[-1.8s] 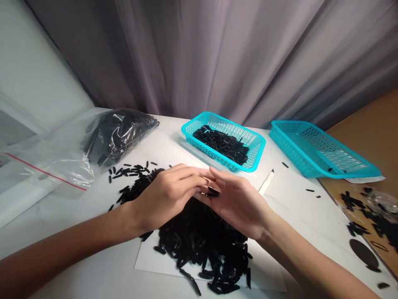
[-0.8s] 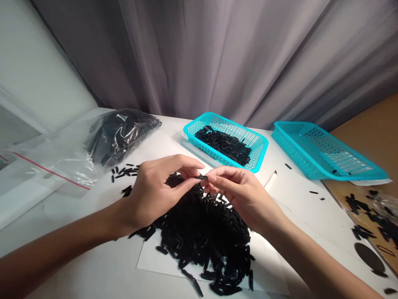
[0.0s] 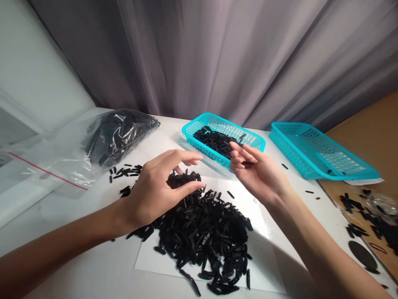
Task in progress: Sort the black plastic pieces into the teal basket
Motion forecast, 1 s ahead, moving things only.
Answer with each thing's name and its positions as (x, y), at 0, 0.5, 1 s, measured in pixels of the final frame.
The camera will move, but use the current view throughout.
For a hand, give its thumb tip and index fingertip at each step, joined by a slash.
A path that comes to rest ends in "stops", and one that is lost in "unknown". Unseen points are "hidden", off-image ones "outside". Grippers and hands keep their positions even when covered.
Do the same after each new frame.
small black plastic piece: (248, 164) (211, 190) (198, 178)
left hand: (203, 181)/(201, 161) (204, 188)/(213, 188) (194, 178)/(194, 180)
right hand: (238, 145)/(233, 146) (226, 154)/(190, 168) (202, 177)/(195, 171)

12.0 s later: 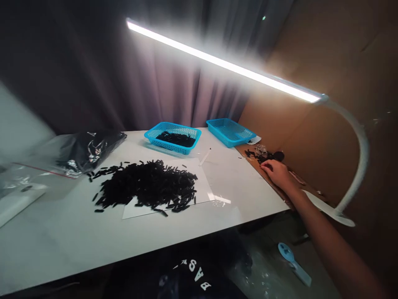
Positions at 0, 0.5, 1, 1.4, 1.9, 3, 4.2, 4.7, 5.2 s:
teal basket with black pieces: (173, 138) (173, 138) (173, 138) (173, 138) (173, 138) (173, 138) (173, 138) (177, 135) (163, 135)
large pile of black plastic pieces: (148, 185) (148, 185) (148, 185) (153, 184) (154, 181) (156, 173) stops
handful of black plastic pieces: hidden hidden hidden hidden hidden (162, 157) (163, 151) (166, 152) (165, 146)
right hand: (260, 165)/(260, 160) (224, 138)/(227, 130) (169, 199)/(161, 169) (169, 189)/(160, 168) (146, 180)/(140, 167) (155, 148)/(153, 153) (155, 143)/(155, 149) (162, 144)/(159, 148) (159, 140)/(157, 141)

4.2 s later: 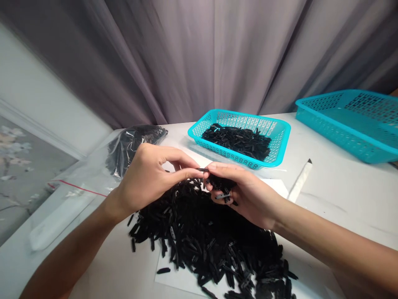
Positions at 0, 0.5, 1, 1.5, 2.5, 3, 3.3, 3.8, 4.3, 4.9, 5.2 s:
teal basket with black pieces: (239, 140) (242, 139) (222, 153) stops
handful of black plastic pieces: (221, 186) (223, 177) (228, 180) (228, 192) (230, 193) (228, 193) (228, 190) stops
left hand: (203, 174)/(201, 174) (227, 138)/(222, 137) (201, 155)/(205, 155) (195, 173)/(207, 176) (189, 164)/(195, 165) (187, 168)/(190, 175) (194, 176)/(196, 168) (198, 169)/(201, 168) (207, 171)/(210, 161) (204, 167)/(205, 168) (200, 161)/(199, 160)
right hand: (206, 167)/(205, 179) (215, 159)/(210, 167) (214, 162)/(209, 167) (208, 167)/(203, 178) (208, 167)/(204, 176) (204, 170)/(198, 174) (207, 164)/(202, 170) (206, 164)/(207, 176) (209, 164)/(205, 170) (209, 164)/(208, 176) (208, 161)/(211, 176)

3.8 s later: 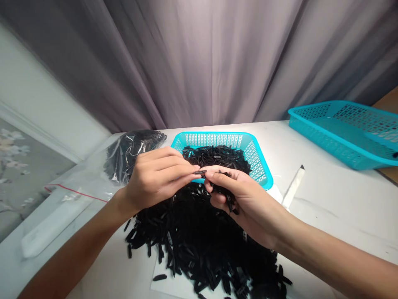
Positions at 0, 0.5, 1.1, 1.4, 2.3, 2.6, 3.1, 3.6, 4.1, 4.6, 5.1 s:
left hand: (196, 174)/(199, 173) (204, 176)/(207, 166) (201, 172)/(202, 173) (197, 166)/(197, 165) (197, 171)/(199, 169) (193, 161)/(193, 150) (206, 176)/(205, 179) (207, 176)/(208, 182) (208, 175)/(206, 184) (196, 167)/(193, 166) (197, 171)/(196, 171)
right hand: (203, 169)/(204, 181) (206, 169)/(202, 175) (206, 169)/(205, 181) (205, 167)/(207, 180) (206, 171)/(201, 177) (206, 169)/(199, 170) (203, 175)/(195, 172) (202, 172)/(196, 169) (202, 173)/(192, 167) (208, 167)/(201, 166) (203, 170)/(200, 175)

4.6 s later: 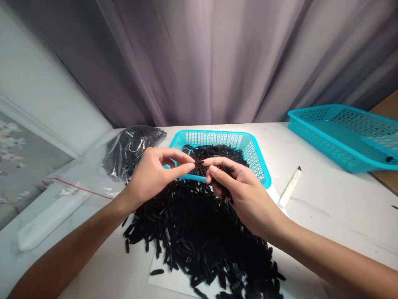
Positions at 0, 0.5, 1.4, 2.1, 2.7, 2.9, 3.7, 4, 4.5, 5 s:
left hand: (196, 165)/(194, 164) (197, 169)/(196, 168) (202, 169)/(202, 161) (209, 189)/(210, 185) (197, 169)/(198, 165) (198, 170)/(199, 166) (198, 168)/(198, 166) (200, 168)/(199, 168) (198, 165)/(200, 173) (199, 164)/(200, 172)
right hand: (209, 165)/(201, 164) (204, 168)/(200, 173) (205, 166)/(204, 166) (203, 171)/(202, 178) (205, 167)/(203, 175) stops

